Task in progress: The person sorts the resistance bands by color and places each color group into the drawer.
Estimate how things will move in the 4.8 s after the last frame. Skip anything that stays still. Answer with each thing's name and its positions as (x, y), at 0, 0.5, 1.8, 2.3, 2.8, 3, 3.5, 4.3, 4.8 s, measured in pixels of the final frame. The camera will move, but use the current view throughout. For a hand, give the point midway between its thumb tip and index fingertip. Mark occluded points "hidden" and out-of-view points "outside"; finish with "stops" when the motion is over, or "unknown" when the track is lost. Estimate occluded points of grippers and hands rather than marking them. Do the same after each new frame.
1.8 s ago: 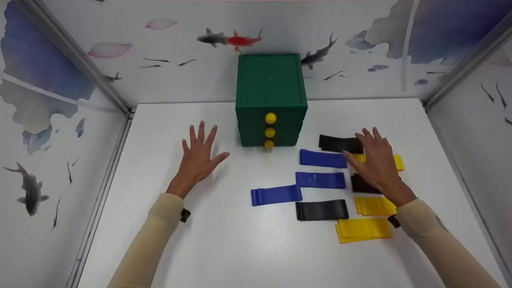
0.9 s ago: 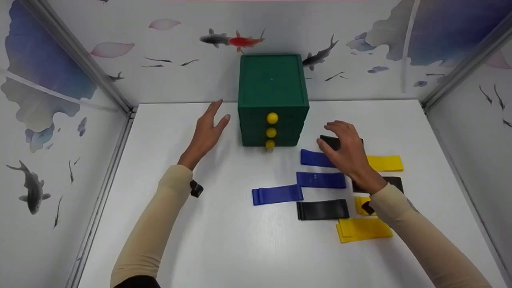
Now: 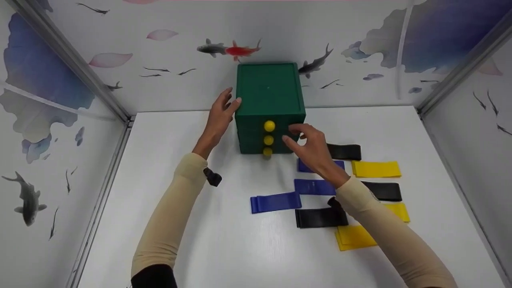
green top drawer with yellow knob: (270, 123) (270, 123) (270, 132) (270, 144) (274, 154) (274, 157) stops
right hand: (289, 135) (279, 131) (272, 140) (272, 152) (275, 163) (276, 166) (276, 170) (286, 185) (296, 193)

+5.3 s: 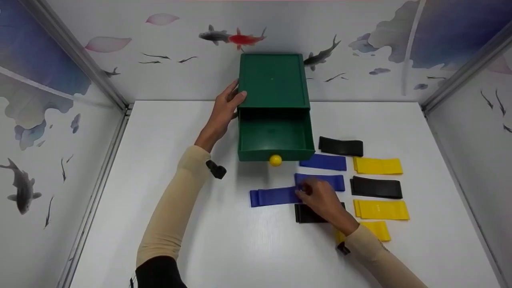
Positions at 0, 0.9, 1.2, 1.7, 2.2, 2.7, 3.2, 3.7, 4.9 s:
blue resistance band: (276, 196) (275, 197) (274, 196) (286, 193) (300, 191) (289, 174) (262, 148) (260, 138) (269, 128)
right hand: (299, 190) (296, 192) (296, 189) (304, 189) (313, 180) (308, 158) (282, 133) (279, 116) (288, 116)

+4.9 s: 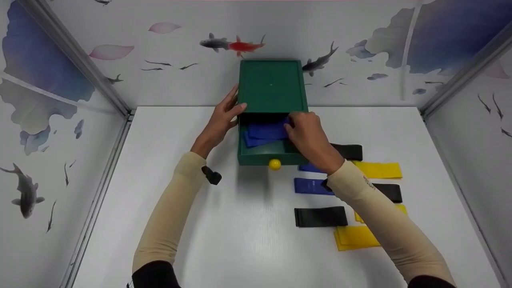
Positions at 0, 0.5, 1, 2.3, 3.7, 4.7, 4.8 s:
blue resistance band: (314, 186) (314, 186) (314, 186) (314, 186) (323, 183) (340, 151) (342, 147)
right hand: (287, 120) (296, 121) (326, 130) (343, 180) (345, 176) (363, 144) (364, 139)

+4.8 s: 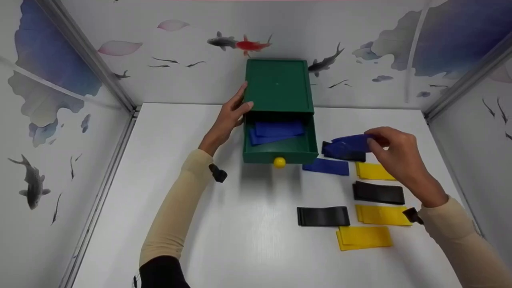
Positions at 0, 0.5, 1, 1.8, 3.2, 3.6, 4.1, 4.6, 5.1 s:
blue resistance band: (349, 145) (355, 125) (339, 114) (285, 124) (284, 141) stops
right hand: (369, 139) (369, 116) (353, 102) (294, 113) (302, 127) (298, 130) (308, 127) (327, 129) (340, 146)

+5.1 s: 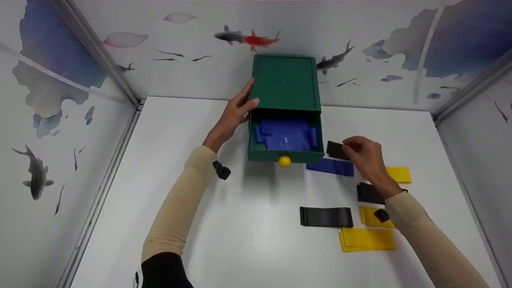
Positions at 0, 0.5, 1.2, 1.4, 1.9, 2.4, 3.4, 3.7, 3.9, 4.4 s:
blue resistance band: (330, 166) (330, 166) (330, 166) (330, 167) (329, 167) (331, 165) (355, 140) (352, 130) (348, 125) (306, 124)
right hand: (346, 146) (351, 157) (354, 163) (353, 164) (350, 168) (350, 163) (374, 134) (371, 122) (365, 116) (325, 112)

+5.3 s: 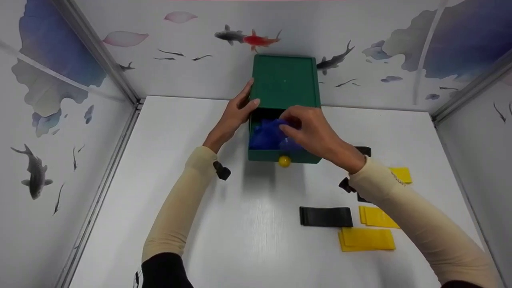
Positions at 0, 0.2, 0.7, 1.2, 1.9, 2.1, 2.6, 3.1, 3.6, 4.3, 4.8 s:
green top drawer with yellow knob: (285, 155) (285, 155) (285, 155) (285, 155) (285, 155) (285, 155) (285, 155) (285, 155) (285, 155) (285, 155) (285, 141)
blue resistance band: (270, 134) (270, 133) (274, 131) (279, 135) (286, 134) stops
right hand: (282, 127) (286, 126) (293, 119) (297, 122) (312, 128) (313, 136) (314, 155) (306, 172) (292, 171) (283, 167) (284, 152)

